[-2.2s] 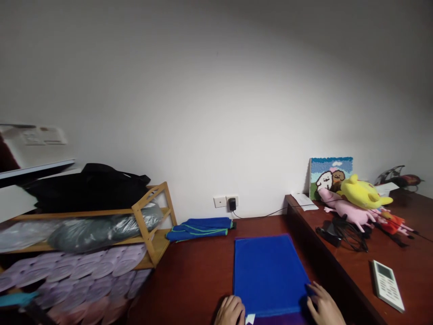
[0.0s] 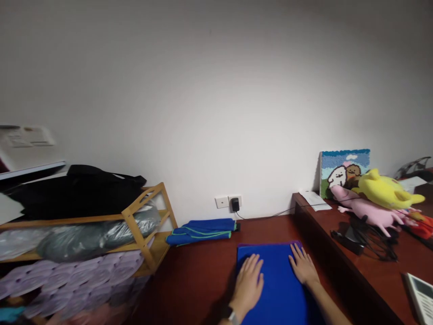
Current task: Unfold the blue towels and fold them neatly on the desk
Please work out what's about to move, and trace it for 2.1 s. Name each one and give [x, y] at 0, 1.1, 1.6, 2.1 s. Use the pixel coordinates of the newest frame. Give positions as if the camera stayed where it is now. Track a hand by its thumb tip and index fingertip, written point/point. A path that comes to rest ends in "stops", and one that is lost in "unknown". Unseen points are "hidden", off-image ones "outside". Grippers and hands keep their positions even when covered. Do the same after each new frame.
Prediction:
stack of folded blue and purple towels: [276, 284] [277, 289] [284, 264] [282, 244]
left hand: [261, 275]/[264, 259] [174, 305]/[173, 289] unknown
right hand: [291, 255]/[293, 244] [270, 291]/[277, 273] [274, 274]/[280, 258] [276, 254]/[280, 242]

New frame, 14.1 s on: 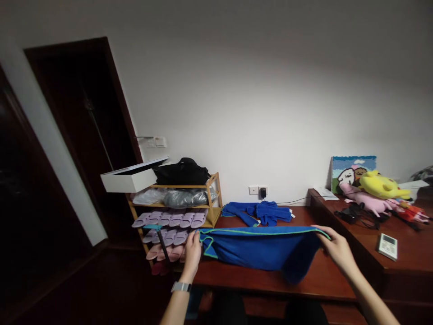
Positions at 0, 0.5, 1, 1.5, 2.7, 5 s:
blue towel with green trim: [262, 249] [267, 265] [279, 269] [273, 211] [267, 258] [259, 238]
crumpled plain blue towel: [269, 213] [269, 213] [269, 213] [269, 213] [269, 213] [252, 190]
left hand: [197, 231]/[200, 232] [210, 243]/[213, 235] [210, 223]/[212, 223] [206, 198]/[210, 198] [209, 274]/[214, 272] unknown
right hand: [315, 232]/[312, 227] [371, 227]/[364, 218] [360, 230]/[355, 229] unknown

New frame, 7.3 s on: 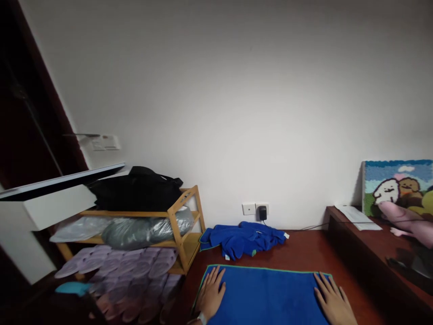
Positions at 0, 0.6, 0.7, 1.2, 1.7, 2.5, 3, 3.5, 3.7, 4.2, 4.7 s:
blue towel with green trim: [269, 300] [269, 311] [268, 312] [275, 316] [270, 324] outside [265, 320] outside stops
left hand: [223, 282]/[227, 268] [220, 285]/[220, 269] [220, 285]/[220, 269] [220, 284]/[218, 268] [221, 281]/[220, 266] [221, 281]/[219, 266] stops
right hand: [316, 289]/[315, 273] [321, 291]/[321, 275] [322, 291]/[321, 277] [243, 290]/[245, 273] [322, 282]/[325, 267] [309, 276]/[310, 264] [265, 281]/[268, 265] [322, 280]/[326, 267] stops

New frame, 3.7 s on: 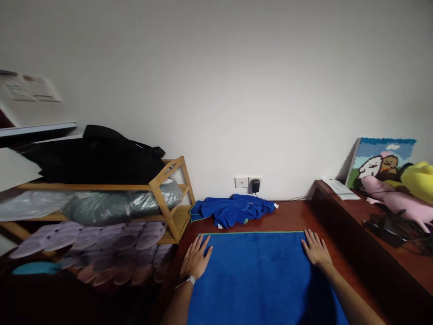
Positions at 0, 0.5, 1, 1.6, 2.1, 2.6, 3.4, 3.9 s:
blue towel with green trim: [258, 279] [258, 280] [259, 279] [258, 277] [259, 281] [266, 298] [262, 297] [264, 303]
left hand: [211, 247]/[209, 235] [210, 247]/[209, 236] [209, 246]/[206, 235] [210, 243]/[207, 234] [213, 278]/[212, 260] [238, 294]/[240, 274] [246, 295]/[245, 272] outside/[193, 299]
right hand: [302, 241]/[306, 231] [302, 241]/[305, 230] [303, 240]/[306, 230] [302, 241]/[305, 231] [287, 270]/[287, 254] [302, 292]/[298, 271] [270, 290]/[269, 269] [323, 300]/[324, 278]

